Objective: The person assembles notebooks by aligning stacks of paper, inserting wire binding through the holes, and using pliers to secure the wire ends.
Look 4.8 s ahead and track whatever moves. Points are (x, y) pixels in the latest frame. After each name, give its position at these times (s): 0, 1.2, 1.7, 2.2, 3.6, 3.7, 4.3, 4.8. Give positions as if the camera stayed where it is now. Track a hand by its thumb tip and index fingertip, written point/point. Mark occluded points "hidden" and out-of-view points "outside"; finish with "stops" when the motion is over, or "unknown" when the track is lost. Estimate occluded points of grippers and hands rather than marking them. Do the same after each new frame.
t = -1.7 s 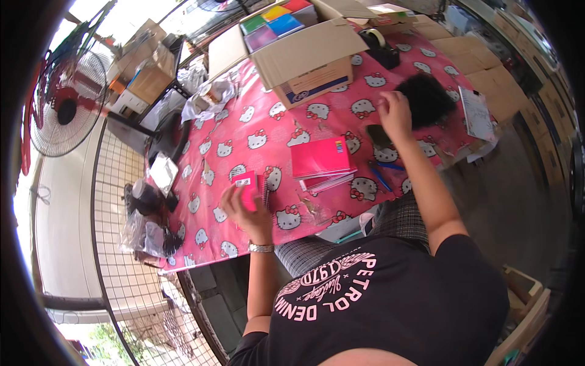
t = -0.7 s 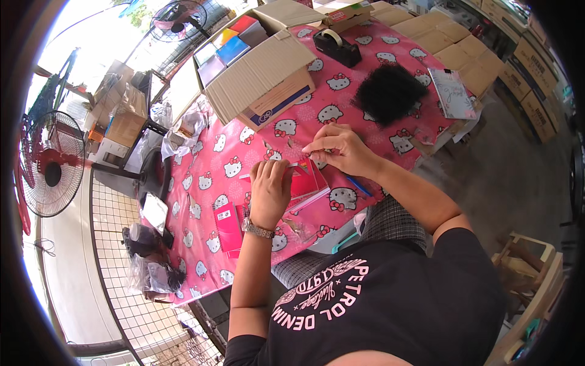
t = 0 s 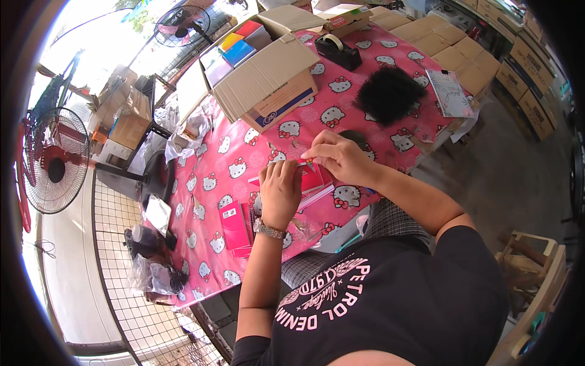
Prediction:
dark green block: (355, 139) hidden (334, 139) (306, 153) (282, 153) (312, 131) (345, 132) (345, 132)
blue-handled pliers: (367, 189) (367, 189) (367, 189) (367, 189) (367, 189) (367, 189) (327, 188) (294, 206)
pink notebook: (300, 178) (306, 172) (295, 175) (292, 178) (289, 180) (291, 177) (292, 174) (281, 173)
black wire coil: (302, 164) (308, 173) (297, 177) (290, 171) (282, 170) (283, 165) (286, 163) (280, 165)
left hand: (300, 169)/(295, 163) (304, 175)/(299, 164) (294, 176)/(287, 169) (295, 179)/(284, 168) (269, 177)/(263, 169) (267, 174)/(262, 167) (270, 184)/(268, 178) (265, 194)/(263, 185)
right hand: (317, 159)/(305, 156) (350, 146)/(341, 139) (333, 156)/(327, 140) (303, 156)/(297, 157) (289, 166)/(285, 158) (311, 142)/(311, 133) (333, 205)/(331, 176) (301, 219)/(289, 199)

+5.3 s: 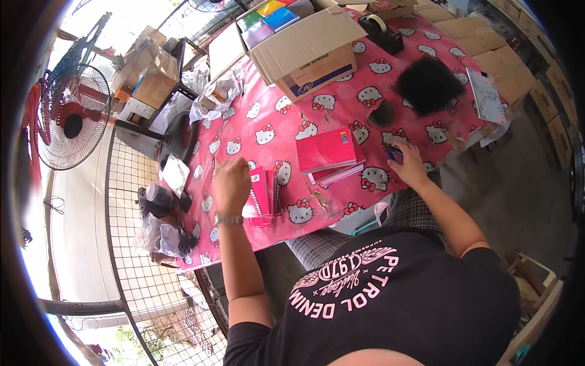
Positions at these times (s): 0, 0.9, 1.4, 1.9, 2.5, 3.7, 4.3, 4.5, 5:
stack of pink spiral notebooks: (259, 194) (261, 191) (236, 167) (260, 195) (237, 181) (327, 120) (226, 226) (230, 222) (228, 217)
left hand: (242, 169)/(246, 166) (257, 173)/(258, 176) (222, 152)/(233, 151) (247, 179)/(251, 183) (215, 166)/(225, 160) (340, 143)/(318, 122) (219, 214)/(227, 214) (230, 210)/(235, 216) (221, 210)/(226, 216)
right hand: (392, 159)/(395, 144) (265, 193)/(271, 188) (231, 170)/(252, 158) (255, 197)/(278, 188) (234, 191)/(254, 156) (333, 158)/(332, 103) (282, 212)/(265, 181) (281, 219)/(271, 200) (227, 220)/(246, 211)

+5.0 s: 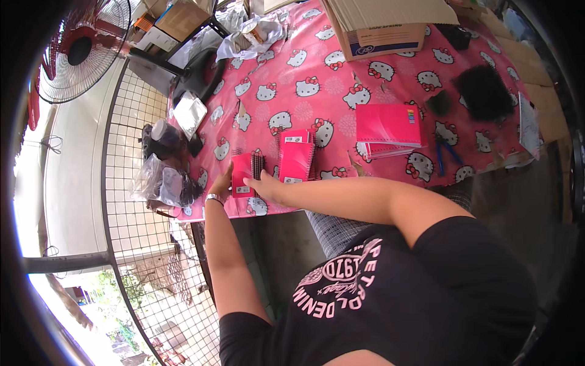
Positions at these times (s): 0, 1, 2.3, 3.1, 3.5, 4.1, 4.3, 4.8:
stack of pink spiral notebooks: (296, 156) (294, 163) (325, 112) (399, 103) (337, 92) (229, 176) (235, 173) (237, 172)
left hand: (233, 164)/(237, 171) (268, 198)/(257, 209) (321, 127)/(293, 99) (412, 128)/(380, 91) (339, 96)/(330, 83) (217, 164)/(211, 175) (222, 158)/(221, 175) (222, 156)/(228, 167)
right hand: (242, 178)/(263, 170) (300, 171)/(304, 150) (330, 154)/(364, 70) (394, 141)/(414, 83) (366, 125)/(369, 58) (230, 186)/(245, 178) (233, 185)/(251, 174) (241, 169)/(258, 168)

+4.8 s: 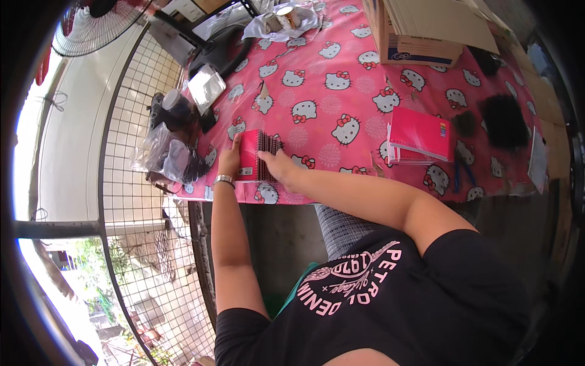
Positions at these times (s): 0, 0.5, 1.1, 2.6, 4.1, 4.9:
dark green block: (463, 124) (463, 124) (463, 124) (463, 124) (463, 124) (478, 129)
pink notebook: (420, 134) (420, 134) (420, 134) (420, 134) (450, 145) (444, 142)
black wire coil: hidden hidden hidden (462, 124) (457, 140) (429, 137)
left hand: (238, 134)/(240, 147) (222, 139)/(236, 150) (253, 182)/(253, 190) (413, 157)/(423, 147) (438, 143)/(443, 129) (426, 144)/(428, 128)
right hand: (258, 151)/(274, 153) (232, 162)/(267, 157) (494, 124)/(502, 118) (469, 137)/(470, 120) (457, 155)/(466, 130) (484, 132)/(464, 120)

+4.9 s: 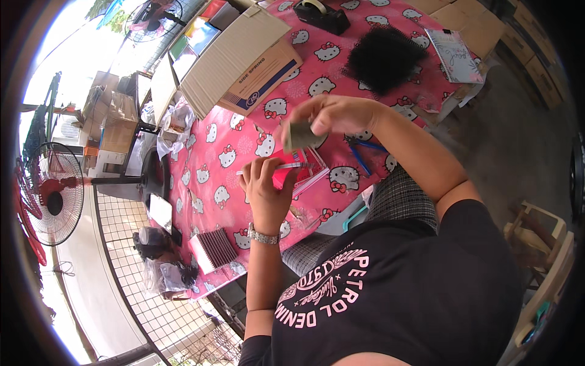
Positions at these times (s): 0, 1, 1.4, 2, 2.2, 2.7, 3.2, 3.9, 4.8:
dark green block: (303, 135) (266, 148) (321, 112) stops
blue-handled pliers: (362, 149) (362, 149) (362, 149) (314, 176) (285, 195) (281, 206) (364, 145) stops
pink notebook: (288, 170) (283, 172) (283, 170) (280, 161) (283, 155) (270, 154) (235, 210) stops
black wire coil: (289, 166) (280, 164) (278, 154) (274, 143) (276, 144) (267, 149) hidden hidden hidden
left hand: (293, 172)/(280, 161) (269, 173)/(257, 162) (263, 166)/(254, 159) (253, 170)/(251, 164) (261, 170)/(259, 164) (255, 178)/(252, 170) (236, 227)/(227, 231) (277, 175)/(282, 163) (284, 165)/(283, 158)
right hand: (313, 130)/(292, 135) (279, 153)/(263, 152) (327, 123)/(319, 105) (329, 188)/(320, 156) (299, 201)/(285, 171) (286, 202)/(276, 191) (351, 126)/(354, 117) (362, 74)/(358, 64) (300, 158)/(294, 152)

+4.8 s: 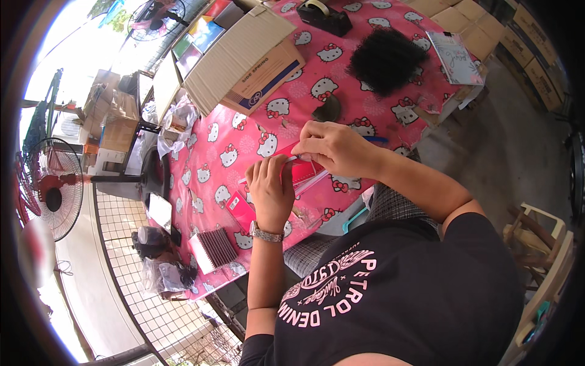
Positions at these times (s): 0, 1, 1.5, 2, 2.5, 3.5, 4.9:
dark green block: (328, 110) (315, 129) (306, 142) (290, 145) (277, 145) (335, 110) (335, 110)
blue-handled pliers: (375, 141) (375, 141) (375, 141) (375, 141) (375, 141) (298, 181) (363, 153)
pink notebook: (298, 167) (295, 163) (295, 166) (290, 171) (291, 168) (287, 146) (245, 210)
black wire coil: (293, 157) (297, 165) (292, 161) (287, 163) (288, 157) (281, 135) hidden
left hand: (287, 164)/(285, 157) (298, 171)/(294, 159) (302, 167)/(286, 158) (275, 174)/(263, 162) (272, 167)/(265, 158) (265, 160)/(264, 154) (305, 183)/(304, 172)
right hand: (304, 157)/(297, 150) (298, 118)/(301, 112) (307, 153)/(297, 151) (298, 159)/(281, 155) (284, 148)/(271, 154) (308, 190)/(295, 164) (359, 80)/(359, 77)

